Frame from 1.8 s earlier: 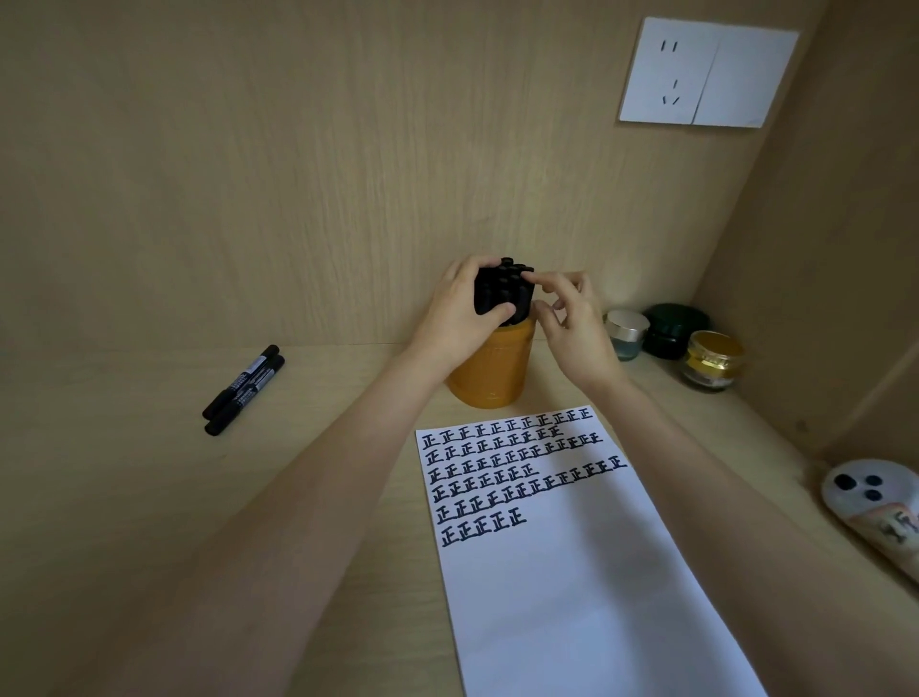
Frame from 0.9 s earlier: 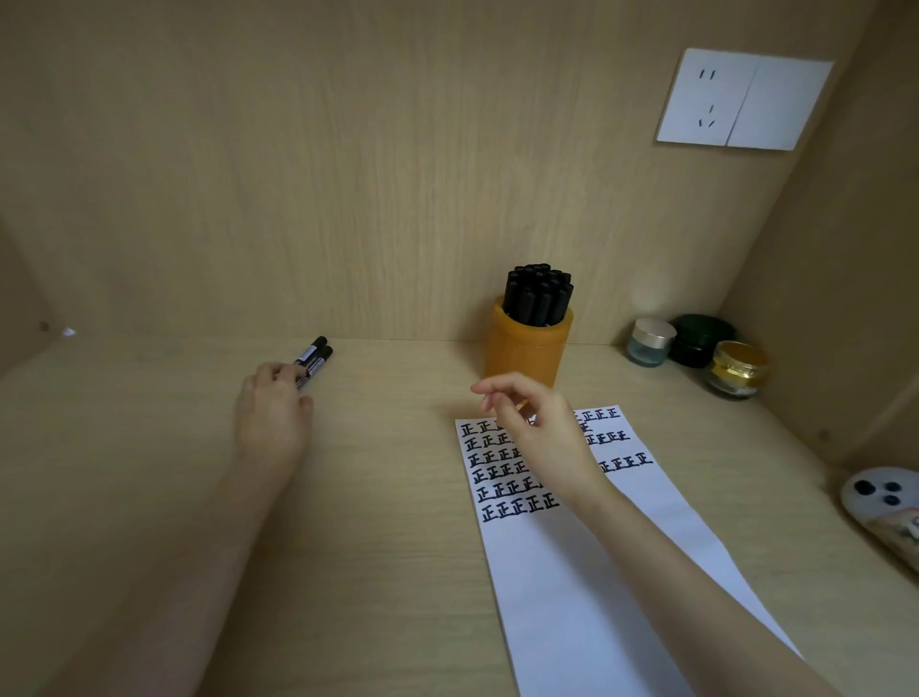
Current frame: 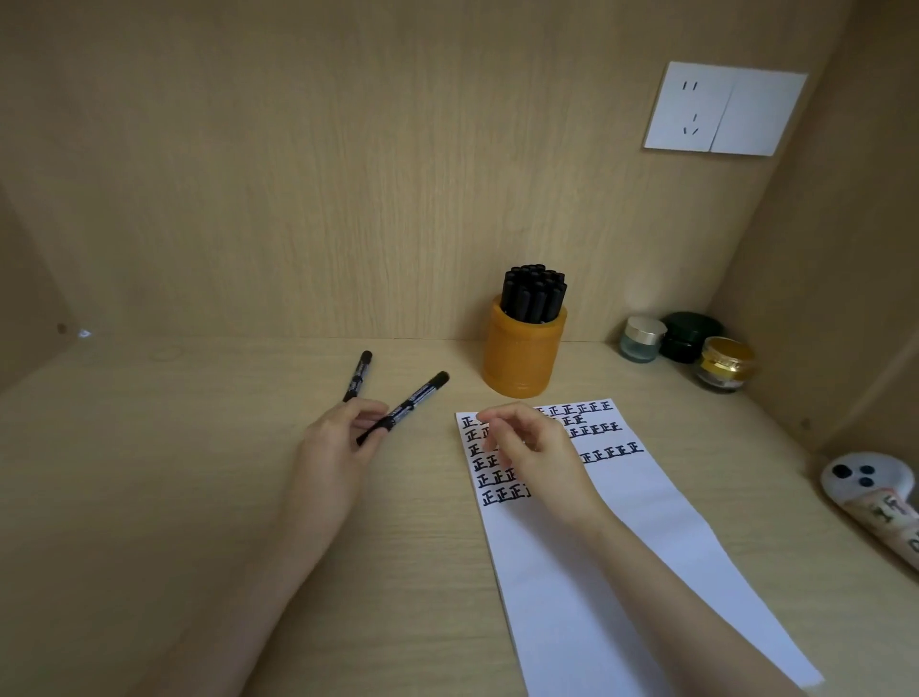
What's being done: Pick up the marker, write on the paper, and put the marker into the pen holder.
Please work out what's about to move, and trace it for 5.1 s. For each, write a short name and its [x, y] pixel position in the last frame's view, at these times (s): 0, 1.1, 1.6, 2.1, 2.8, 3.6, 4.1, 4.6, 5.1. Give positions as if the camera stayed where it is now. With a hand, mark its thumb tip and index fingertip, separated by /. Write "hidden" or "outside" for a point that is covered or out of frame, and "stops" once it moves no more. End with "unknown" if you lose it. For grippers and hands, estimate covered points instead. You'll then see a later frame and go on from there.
black marker: [404, 407] [547, 452] [623, 437] [622, 455] [614, 456] [618, 458] [614, 459] [615, 460] [625, 459]
left hand: [383, 428]/[388, 405] [531, 465]/[530, 498] [551, 534]/[534, 516] [550, 563]/[544, 538] stops
right hand: [488, 419]/[475, 419] [527, 434]/[532, 480] [595, 415]/[602, 436] [581, 435]/[598, 463] [579, 439]/[588, 467] [582, 446]/[593, 469] [577, 446]/[587, 473] [575, 449]/[589, 476] [591, 449]/[602, 475]

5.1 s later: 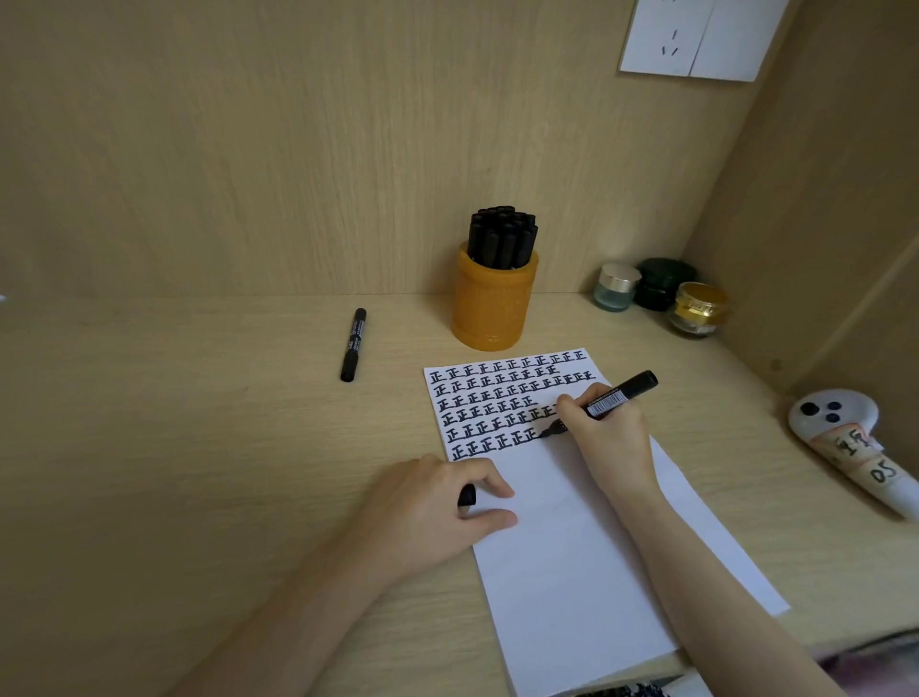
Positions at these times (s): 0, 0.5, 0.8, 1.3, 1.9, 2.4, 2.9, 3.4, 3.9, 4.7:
black marker: [599, 405] [614, 395] [588, 404] [534, 423] [529, 421] [513, 400] [500, 350] [519, 208] [487, 190] [495, 218]
left hand: [518, 514]/[511, 493] [495, 453]/[507, 436] [521, 472]/[497, 442] [502, 459]/[487, 446] [498, 452]/[491, 439] [490, 424]/[485, 414] [486, 341]/[482, 348] [454, 231]/[463, 225] [457, 261]/[463, 232] [467, 274]/[472, 234]
right hand: [564, 399]/[576, 424] [582, 360]/[586, 390] [559, 378]/[588, 410] [521, 409]/[519, 424] [513, 417]/[510, 420] [531, 382]/[550, 336] [519, 351]/[513, 328] [505, 224]/[516, 203] [487, 212]/[502, 126] [502, 208]/[506, 167]

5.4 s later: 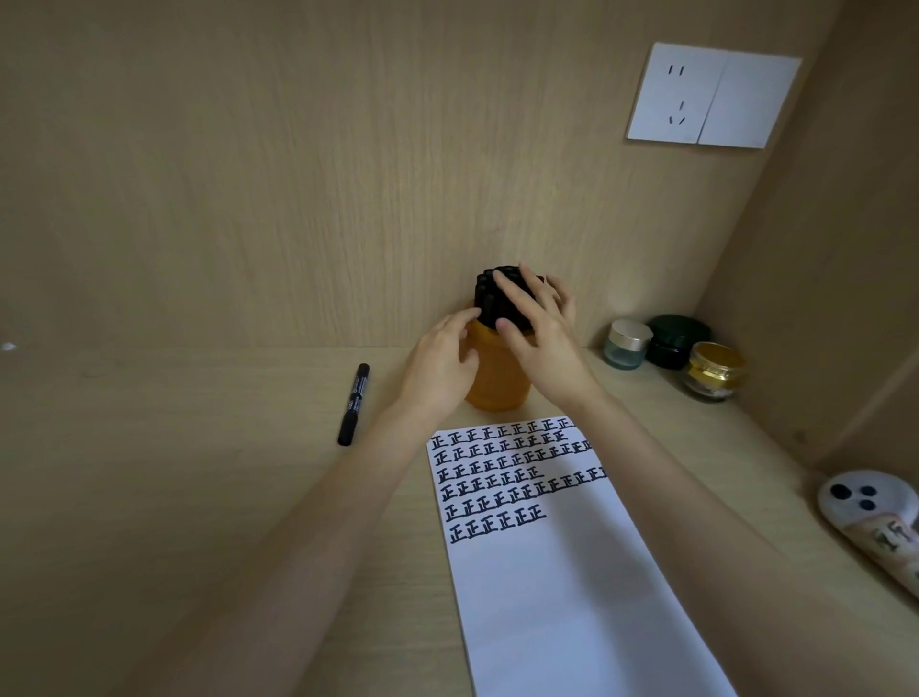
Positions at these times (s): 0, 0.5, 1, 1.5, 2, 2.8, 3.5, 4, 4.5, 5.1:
black marker: [353, 404] [355, 394] [398, 408] [510, 480] [567, 488] [621, 486] stops
left hand: [471, 345]/[476, 298] [371, 396]/[339, 378] [373, 428]/[376, 426] [488, 490]/[494, 526] [520, 523]/[505, 532] [524, 617]/[517, 578] stops
right hand: [503, 317]/[497, 274] [535, 351]/[520, 325] [485, 412]/[478, 402] [475, 458]/[495, 524] [546, 451]/[547, 490] [579, 462]/[594, 489] [581, 461]/[594, 491] [583, 473]/[595, 496] [587, 468]/[597, 494] [581, 475]/[597, 501]

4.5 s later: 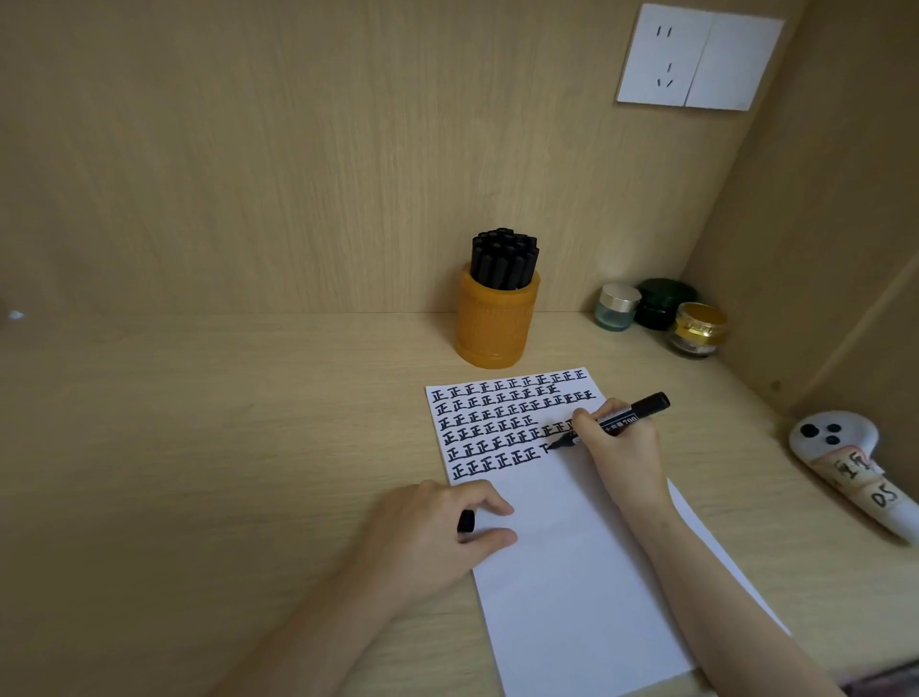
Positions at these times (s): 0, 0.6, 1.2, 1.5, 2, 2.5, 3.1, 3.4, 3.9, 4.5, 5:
black marker: [609, 423] [606, 424] [616, 423] [618, 423] [597, 421] [535, 452] [522, 443] [521, 441] [523, 366] [586, 228] [568, 223]
left hand: [521, 532]/[514, 505] [521, 532]/[514, 506] [520, 530]/[514, 505] [521, 532]/[515, 509] [493, 495]/[495, 441] [503, 502]/[498, 450] [486, 482]/[474, 473] [484, 472]/[474, 463] [520, 349]/[515, 345] [535, 275]/[520, 220] [510, 267]/[526, 234]
right hand: [578, 413]/[587, 436] [573, 420]/[587, 443] [585, 420]/[600, 436] [586, 414]/[597, 431] [563, 390]/[586, 421] [505, 443]/[521, 461] [500, 439]/[502, 448] [500, 431]/[504, 454] [508, 372]/[505, 354] [586, 217]/[626, 167] [571, 209]/[612, 164]

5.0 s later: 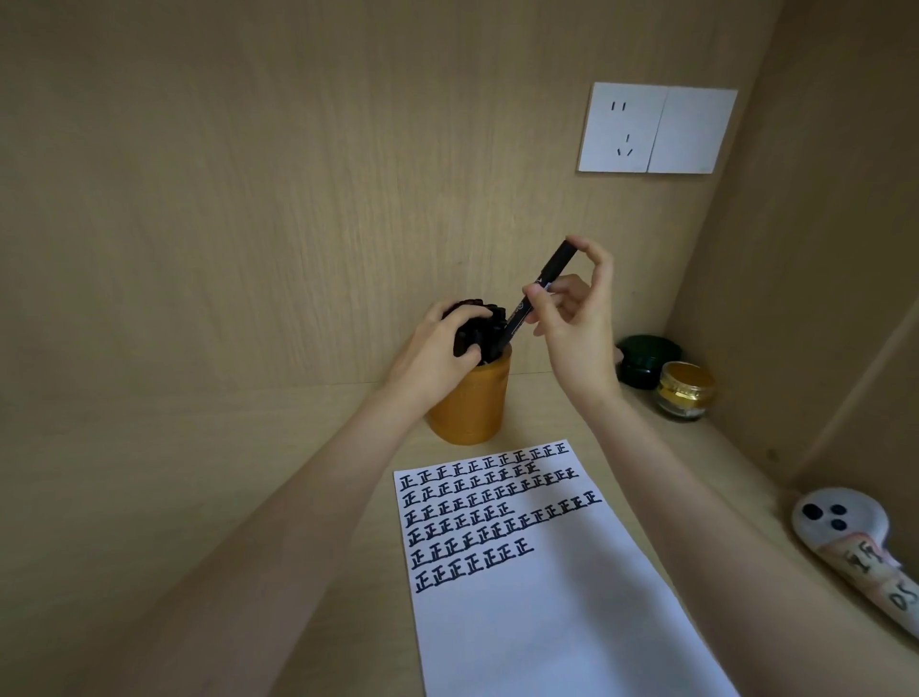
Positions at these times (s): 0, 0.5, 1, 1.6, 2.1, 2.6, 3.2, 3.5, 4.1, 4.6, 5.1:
black marker: [531, 299] [503, 305] [538, 281] [546, 292] [521, 299] [498, 311] [493, 330] [493, 335] stops
left hand: [477, 343]/[492, 307] [473, 343]/[482, 326] [484, 343]/[481, 325] [496, 339]/[475, 292] [504, 314]/[482, 296] [482, 310]/[482, 293] [472, 312]/[480, 292] [473, 310]/[481, 294] [467, 308]/[482, 292] [468, 310]/[480, 291] [464, 324]/[481, 304]
right hand: [533, 286]/[571, 240] [501, 300]/[517, 248] [539, 275]/[574, 231] [548, 286]/[584, 244] [522, 294]/[545, 254] [493, 305]/[505, 266] [498, 320]/[496, 293] [496, 323]/[497, 303] [498, 336]/[497, 319] [498, 340]/[490, 315] [490, 344]/[495, 303]

